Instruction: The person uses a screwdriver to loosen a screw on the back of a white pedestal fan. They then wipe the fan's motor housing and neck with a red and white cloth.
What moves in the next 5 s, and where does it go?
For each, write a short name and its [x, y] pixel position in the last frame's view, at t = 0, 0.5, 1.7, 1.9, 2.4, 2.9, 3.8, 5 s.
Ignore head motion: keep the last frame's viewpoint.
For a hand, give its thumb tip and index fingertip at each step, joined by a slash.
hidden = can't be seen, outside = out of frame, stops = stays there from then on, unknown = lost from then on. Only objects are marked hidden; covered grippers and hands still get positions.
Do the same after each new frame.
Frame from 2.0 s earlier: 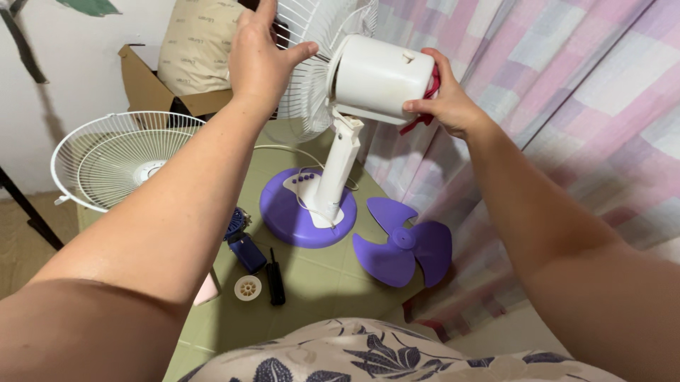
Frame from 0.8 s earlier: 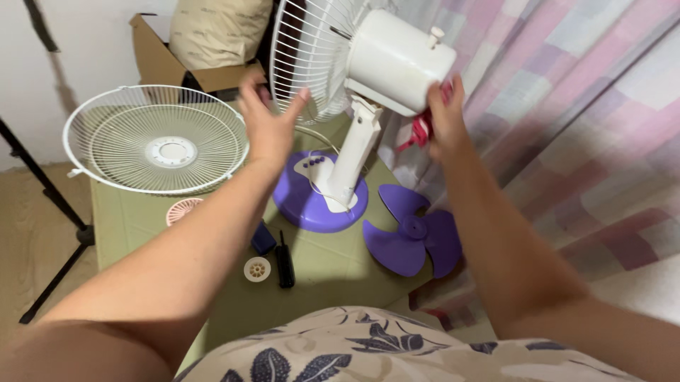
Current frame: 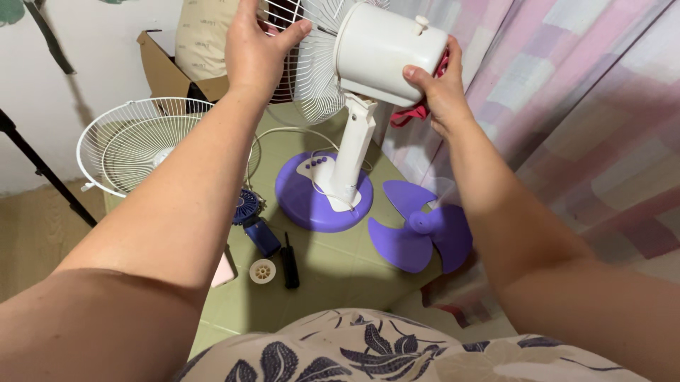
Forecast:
pinkish-white cloth with red trim: [416, 109] [431, 104] [446, 48] [449, 37] [435, 117] [422, 127] [437, 109] [377, 156]
left hand: [309, 27]/[274, 9] [307, 31]/outside [311, 32]/outside [306, 37]/outside [356, 88]/[342, 52] [349, 98]/[359, 65] [343, 94]/[349, 65] [362, 139]/[352, 124]
right hand: [408, 73]/[444, 35] [433, 64]/[444, 41] [366, 59]/[383, 38] [376, 47]/[387, 34] [448, 64]/[444, 45] [397, 82]/[451, 32] [429, 94]/[446, 34] [391, 132]/[382, 123]

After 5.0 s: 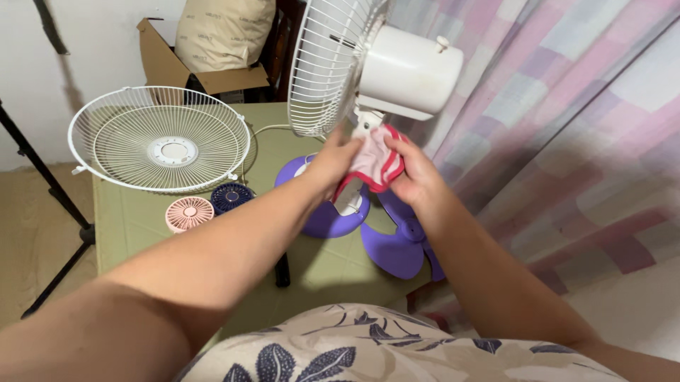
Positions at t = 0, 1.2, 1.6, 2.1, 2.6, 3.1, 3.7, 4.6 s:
white fan with purple base: [382, 85] [369, 107] [355, 105] [361, 103] [380, 98] [380, 96] [375, 95] [363, 109]
pinkish-white cloth with red trim: [374, 159] [370, 70] [356, 67] [362, 52] [441, 86] [406, 100] [351, 154] [363, 53]
left hand: [361, 142]/[352, 127] [336, 25]/[301, 3] [335, 31]/outside [339, 29]/outside [342, 34]/outside [344, 35]/outside [339, 38]/outside [337, 38]/outside
right hand: [390, 137]/[381, 128] [380, 75]/[374, 44] [355, 75]/[359, 50] [372, 48]/[375, 21] [443, 108]/[442, 79] [409, 118]/[399, 96] [357, 146]/[363, 133] [364, 41]/[384, 32]

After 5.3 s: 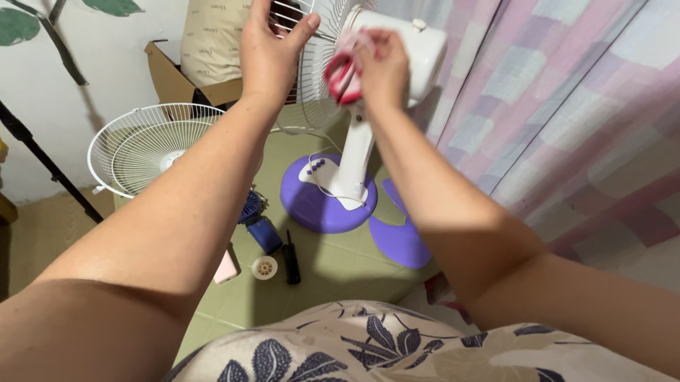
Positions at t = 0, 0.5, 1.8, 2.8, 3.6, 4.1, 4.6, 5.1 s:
white fan with purple base: [357, 106] [365, 63] [365, 63] [356, 57] [373, 77] [369, 71] [354, 87] [352, 45]
pinkish-white cloth with red trim: [348, 69] [348, 107] [374, 149] [365, 90] [319, 48] [297, 38] [370, 26] outside
left hand: [317, 18]/[290, 3] [334, 82]/[318, 62] [342, 135]/[344, 145] [359, 71]/[331, 56] [360, 60]/[350, 23] [350, 28]/[349, 5] outside [330, 16]/[324, 46]
right hand: [357, 47]/[366, 35] [366, 76]/[374, 57] [404, 79]/[405, 83] [385, 61]/[411, 14] [379, 65]/[407, 22] [373, 70]/[399, 25] [366, 30]/[385, 1] outside

